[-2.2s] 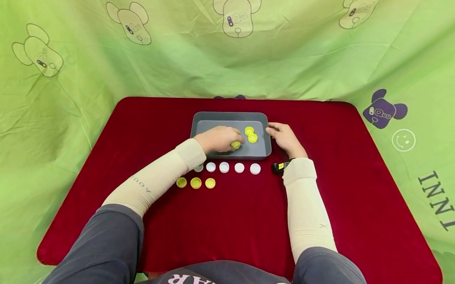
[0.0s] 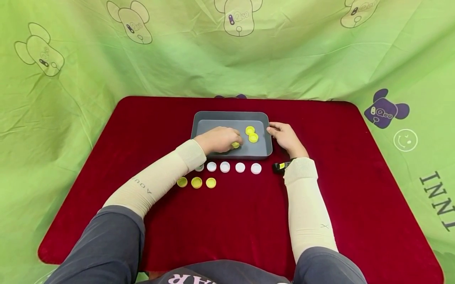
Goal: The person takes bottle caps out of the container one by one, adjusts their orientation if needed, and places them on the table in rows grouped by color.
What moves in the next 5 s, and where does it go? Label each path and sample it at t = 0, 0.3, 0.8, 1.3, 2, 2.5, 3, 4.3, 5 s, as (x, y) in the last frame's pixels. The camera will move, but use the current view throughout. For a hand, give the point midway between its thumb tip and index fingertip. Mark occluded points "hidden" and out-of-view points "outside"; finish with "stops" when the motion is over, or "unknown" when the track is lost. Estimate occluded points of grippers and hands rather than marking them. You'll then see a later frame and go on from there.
yellow bottle cap: (235, 145) (234, 145) (232, 145) (229, 146) (225, 149) (221, 152) (214, 156) (215, 172) (222, 180)
left hand: (242, 147) (240, 147) (239, 147) (236, 148) (232, 151) (226, 154) (220, 156) (219, 173) (228, 180)

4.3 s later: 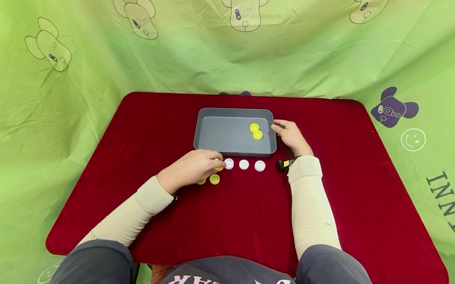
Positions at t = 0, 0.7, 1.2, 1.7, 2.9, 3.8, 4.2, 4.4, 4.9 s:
yellow bottle cap: (219, 169) (226, 176) stops
left hand: (223, 170) (232, 177) (235, 180) (236, 182) (236, 182) (236, 183) (236, 180) (235, 174) (238, 161)

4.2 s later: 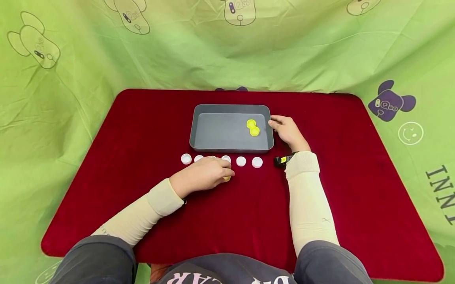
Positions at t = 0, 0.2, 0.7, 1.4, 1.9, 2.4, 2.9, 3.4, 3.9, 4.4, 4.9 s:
left hand: (233, 178) (232, 172) (235, 159) (243, 144) (250, 139) (256, 135) (261, 134) (263, 132) (264, 135) (261, 136) (261, 136)

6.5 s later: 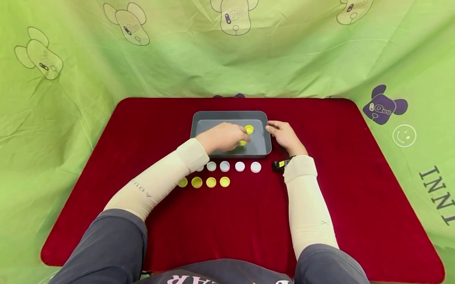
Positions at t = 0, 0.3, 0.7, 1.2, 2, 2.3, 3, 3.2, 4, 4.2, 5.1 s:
yellow bottle cap: (242, 143) (240, 145) (239, 147) (240, 149) (240, 155) (239, 158) (238, 165) (238, 167) (238, 171) (237, 171) (239, 177)
left hand: (249, 145) (247, 147) (246, 149) (246, 150) (246, 157) (246, 158) (244, 166) (244, 167) (244, 172) (244, 173) (247, 179)

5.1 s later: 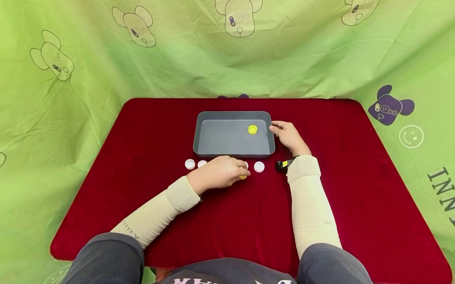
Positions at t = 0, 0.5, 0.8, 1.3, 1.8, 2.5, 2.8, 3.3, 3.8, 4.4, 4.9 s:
left hand: (250, 178) (250, 180) (250, 182) (251, 184) (251, 186) (250, 176) (253, 166) (254, 144) (259, 130) (262, 130) (263, 131)

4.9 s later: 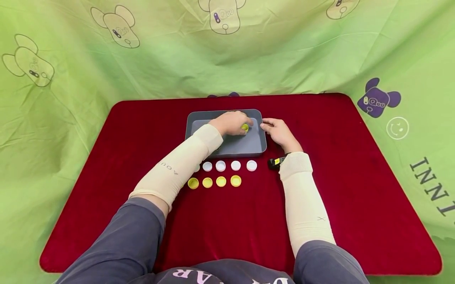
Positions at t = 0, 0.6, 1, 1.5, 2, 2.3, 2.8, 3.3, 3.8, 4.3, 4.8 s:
yellow bottle cap: (245, 127) (245, 128) (242, 128) (240, 128) (240, 129) (241, 131) (241, 137) (240, 144) (242, 152) (245, 160) (247, 166)
left hand: (254, 129) (252, 129) (249, 129) (247, 129) (247, 130) (248, 131) (248, 138) (247, 146) (249, 153) (250, 160) (253, 164)

